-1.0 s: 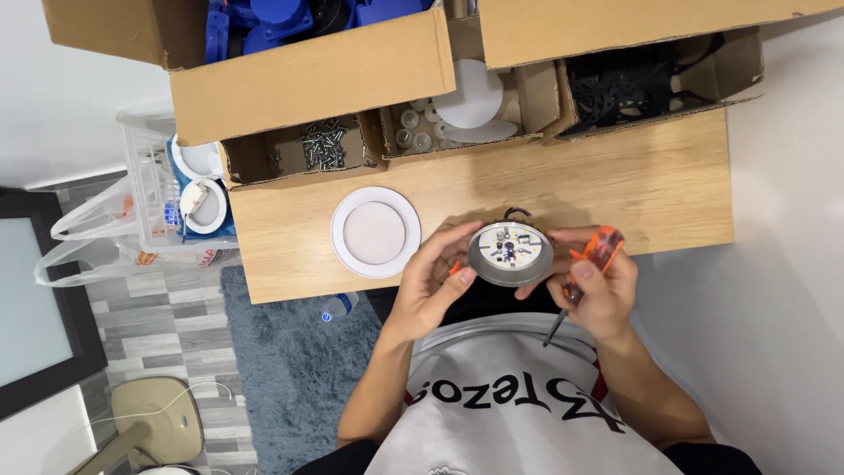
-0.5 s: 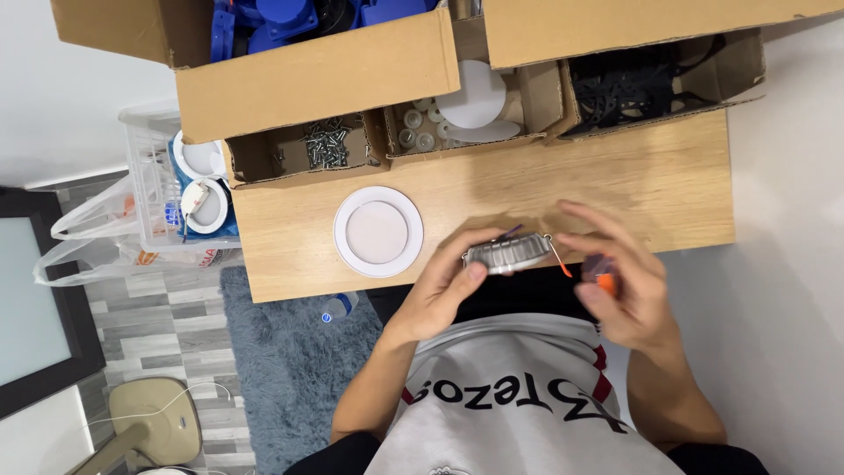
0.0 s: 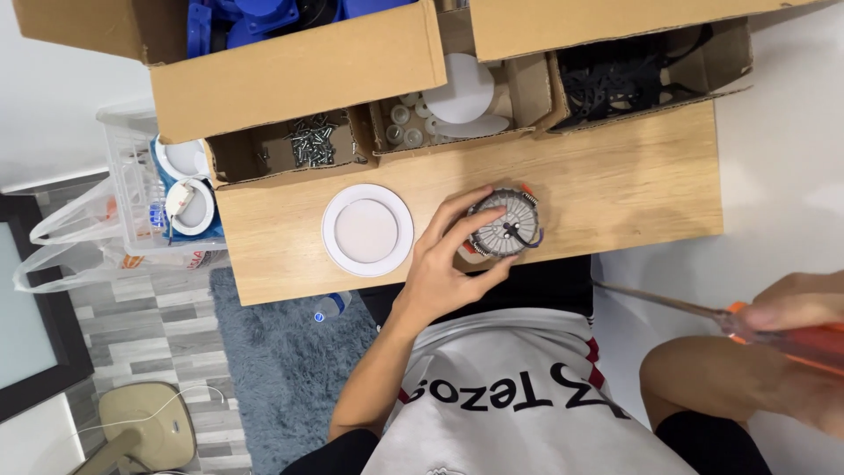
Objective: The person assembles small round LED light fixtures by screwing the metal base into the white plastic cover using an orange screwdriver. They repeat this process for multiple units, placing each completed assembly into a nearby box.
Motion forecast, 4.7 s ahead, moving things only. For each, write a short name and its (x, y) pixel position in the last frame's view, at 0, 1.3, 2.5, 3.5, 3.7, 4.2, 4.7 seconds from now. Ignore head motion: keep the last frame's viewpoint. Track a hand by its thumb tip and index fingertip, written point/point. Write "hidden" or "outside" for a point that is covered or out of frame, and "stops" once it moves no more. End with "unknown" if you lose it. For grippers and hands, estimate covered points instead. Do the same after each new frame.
orange screwdriver: (752, 326) (695, 247) (685, 251) (661, 295) (677, 281) (672, 247) (651, 312)
right hand: (791, 387)/(768, 294) (805, 300)/(725, 249) (784, 307)/(703, 243) (701, 361)/(644, 275) (689, 340)/(654, 266) (684, 301)/(679, 247) (681, 351)/(636, 285)

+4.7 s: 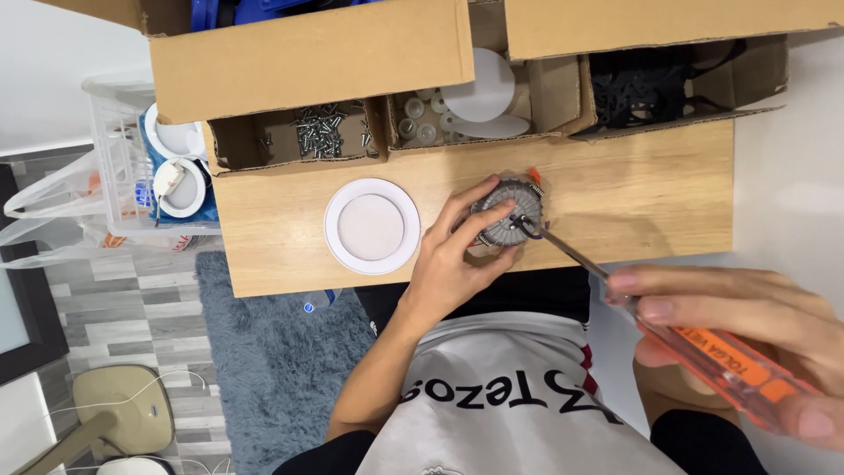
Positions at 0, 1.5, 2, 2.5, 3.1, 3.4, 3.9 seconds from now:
orange screwdriver: (659, 327) (675, 324) (679, 324) (674, 328) (659, 315) (655, 311) (686, 355)
left hand: (518, 245)/(512, 205) (516, 243)/(513, 206) (517, 243)/(512, 206) (515, 243)/(512, 207) (513, 239)/(509, 204) (500, 236)/(507, 200) (509, 246)/(509, 206)
right hand: (686, 367)/(649, 300) (676, 374)/(669, 305) (662, 367)/(671, 304) (755, 388)/(657, 308) (768, 336)/(647, 294) (757, 338)/(650, 316) (706, 398)/(779, 406)

